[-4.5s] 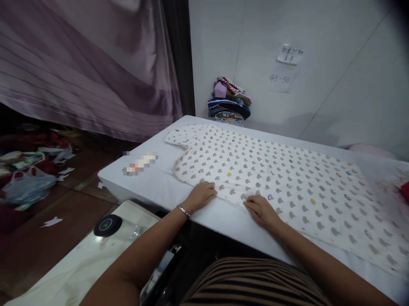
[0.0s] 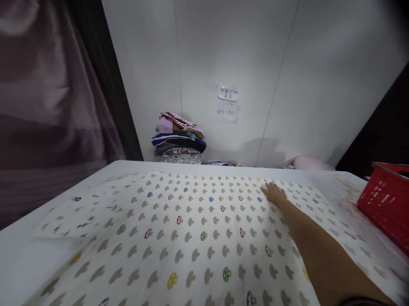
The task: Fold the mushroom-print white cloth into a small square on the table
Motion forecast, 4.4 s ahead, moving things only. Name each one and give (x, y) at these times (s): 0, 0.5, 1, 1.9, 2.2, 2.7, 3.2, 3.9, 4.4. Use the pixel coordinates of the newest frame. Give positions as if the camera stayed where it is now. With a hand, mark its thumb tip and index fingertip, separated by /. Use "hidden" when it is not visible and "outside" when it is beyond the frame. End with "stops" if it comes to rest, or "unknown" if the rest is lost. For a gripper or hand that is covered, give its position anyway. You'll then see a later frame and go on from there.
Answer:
white mushroom-print cloth: (211, 223) (211, 223) (211, 223) (244, 248) (245, 249) (245, 255) (237, 242) (228, 232) (230, 244)
right hand: (261, 187)/(264, 183) (300, 223)/(296, 217) outside/(350, 274) outside outside outside outside outside outside

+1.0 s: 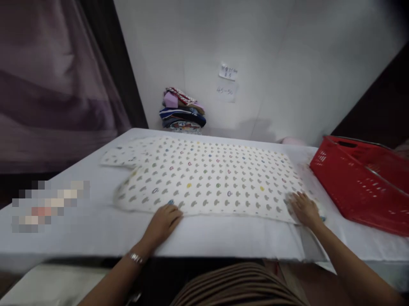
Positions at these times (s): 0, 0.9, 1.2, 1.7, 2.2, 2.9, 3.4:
white mushroom-print cloth: (220, 173) (227, 177) (227, 177) (227, 178) (223, 172) (217, 167) (219, 176)
left hand: (180, 217)/(183, 218) (204, 214)/(204, 216) (204, 214)/(205, 215) (205, 215)/(204, 220) (200, 219)/(201, 223) (118, 208)/(120, 207) (116, 197)/(115, 205)
right hand: (288, 202)/(283, 190) (230, 212)/(225, 213) (231, 213)/(226, 214) (229, 218)/(224, 217) (221, 220)/(215, 219) (222, 222)/(212, 221) (215, 216)/(211, 219)

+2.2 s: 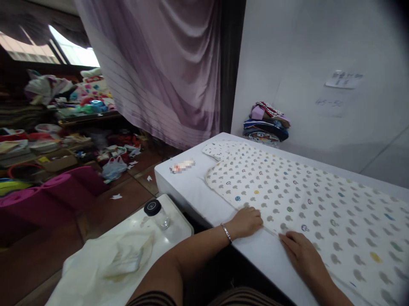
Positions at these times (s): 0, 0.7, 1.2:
white mushroom-print cloth: (302, 193) (296, 185) (294, 195)
left hand: (261, 225)/(260, 229) (207, 180)/(208, 180) (208, 172)/(206, 177)
right hand: (284, 242)/(277, 237) (285, 245)/(273, 236) (279, 233)/(273, 234)

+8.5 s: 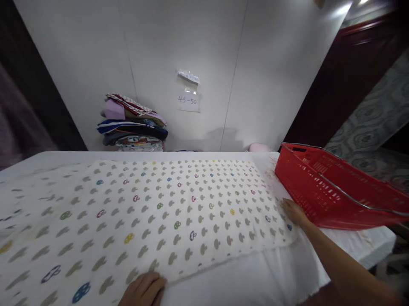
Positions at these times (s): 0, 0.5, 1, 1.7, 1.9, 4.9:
white mushroom-print cloth: (176, 204) (176, 204) (176, 204) (179, 204) (180, 204) (188, 192)
right hand: (278, 201)/(276, 196) (256, 190)/(257, 185) (253, 189)/(254, 184) unknown

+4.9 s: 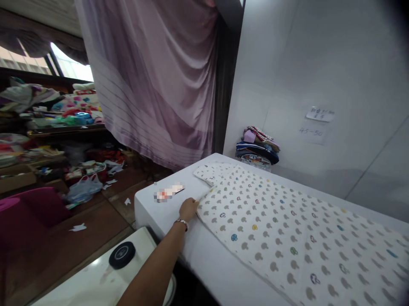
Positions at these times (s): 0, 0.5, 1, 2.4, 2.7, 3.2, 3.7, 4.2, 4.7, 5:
white mushroom-print cloth: (291, 221) (297, 232) (291, 228) (257, 202) (257, 203) (253, 208) (250, 206) (251, 206) (253, 210) (255, 208)

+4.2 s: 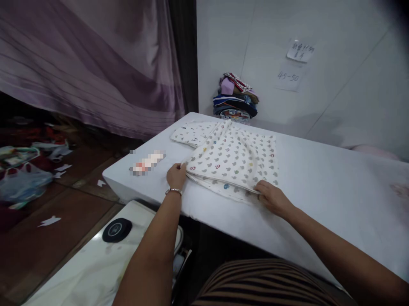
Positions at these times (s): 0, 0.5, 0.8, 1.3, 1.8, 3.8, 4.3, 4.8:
white mushroom-print cloth: (235, 159) (237, 162) (237, 160) (237, 161) (235, 161) (291, 127) (331, 122) (307, 168)
left hand: (183, 164)/(184, 167) (178, 164)/(181, 166) (179, 165)/(182, 166) (178, 165)/(181, 166) (177, 165)/(175, 162) (272, 27)/(277, 19) unknown
right hand: (263, 195)/(252, 192) (259, 206)/(249, 208) (232, 189)/(226, 188) (217, 191)/(213, 193) (231, 196)/(219, 192) outside outside (380, 232)/(366, 225)

